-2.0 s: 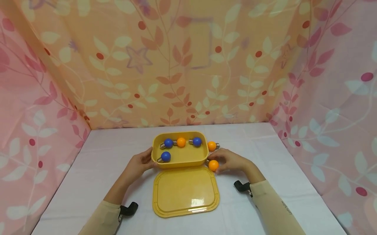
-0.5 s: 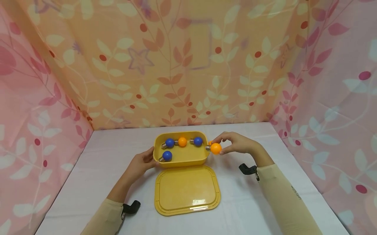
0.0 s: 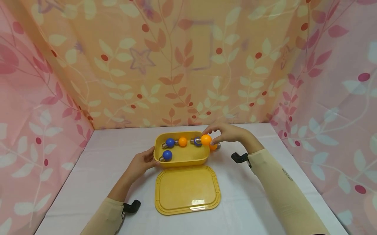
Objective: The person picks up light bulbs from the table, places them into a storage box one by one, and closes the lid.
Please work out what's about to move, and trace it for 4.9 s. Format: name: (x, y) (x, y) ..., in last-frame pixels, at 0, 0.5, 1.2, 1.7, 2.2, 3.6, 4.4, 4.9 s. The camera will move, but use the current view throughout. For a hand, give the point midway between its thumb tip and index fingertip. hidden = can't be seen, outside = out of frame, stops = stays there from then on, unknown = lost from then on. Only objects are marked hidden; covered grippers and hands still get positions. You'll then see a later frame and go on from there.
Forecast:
orange light bulb: (206, 140) (193, 137) (183, 143) (182, 150) (182, 157) (184, 159) stops
right hand: (206, 141) (193, 137) (182, 142) (180, 150) (180, 156) (202, 136) (214, 142) (213, 145)

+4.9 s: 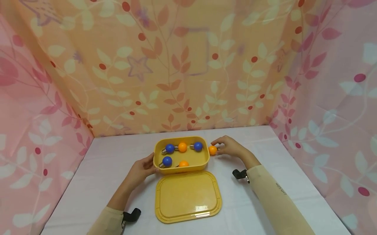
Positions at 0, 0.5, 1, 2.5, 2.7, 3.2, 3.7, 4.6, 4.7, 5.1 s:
orange light bulb: (213, 151) (213, 151) (214, 150) (200, 140) (196, 143) (195, 154) (197, 161) stops
right hand: (213, 150) (212, 151) (214, 149) (199, 141) (195, 144) (194, 154) (197, 161) (202, 154) (205, 152) (213, 152)

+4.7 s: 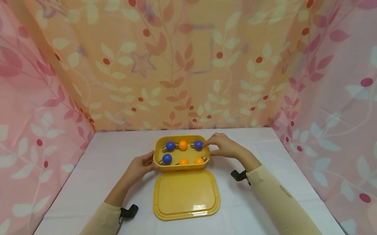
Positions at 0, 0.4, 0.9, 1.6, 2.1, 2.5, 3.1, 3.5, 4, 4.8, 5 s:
yellow plastic lid: (186, 194) (186, 194) (186, 194) (186, 194) (186, 194) (186, 194) (187, 195) (187, 192) (186, 189) (184, 184) (183, 183)
left hand: (155, 158) (155, 158) (154, 160) (151, 171) (156, 187) (157, 193) (159, 196) (156, 191) (154, 186) (150, 180) (150, 178)
right hand: (205, 151) (214, 152) (219, 160) (219, 174) (219, 183) (217, 187) (215, 188) (217, 186) (216, 183) (215, 180) (215, 178)

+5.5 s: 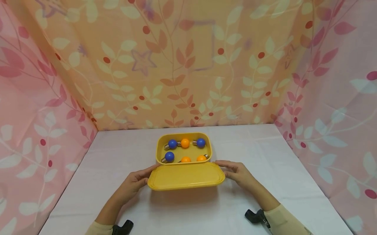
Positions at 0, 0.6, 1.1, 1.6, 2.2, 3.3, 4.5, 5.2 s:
yellow plastic lid: (186, 176) (185, 164) (185, 157) (184, 149) stops
left hand: (153, 172) (153, 167) (151, 163) (150, 152) (152, 150) (151, 154) (155, 150) (155, 151)
right hand: (217, 169) (217, 162) (217, 159) (216, 153) (218, 149) (216, 151) (212, 149) (210, 150)

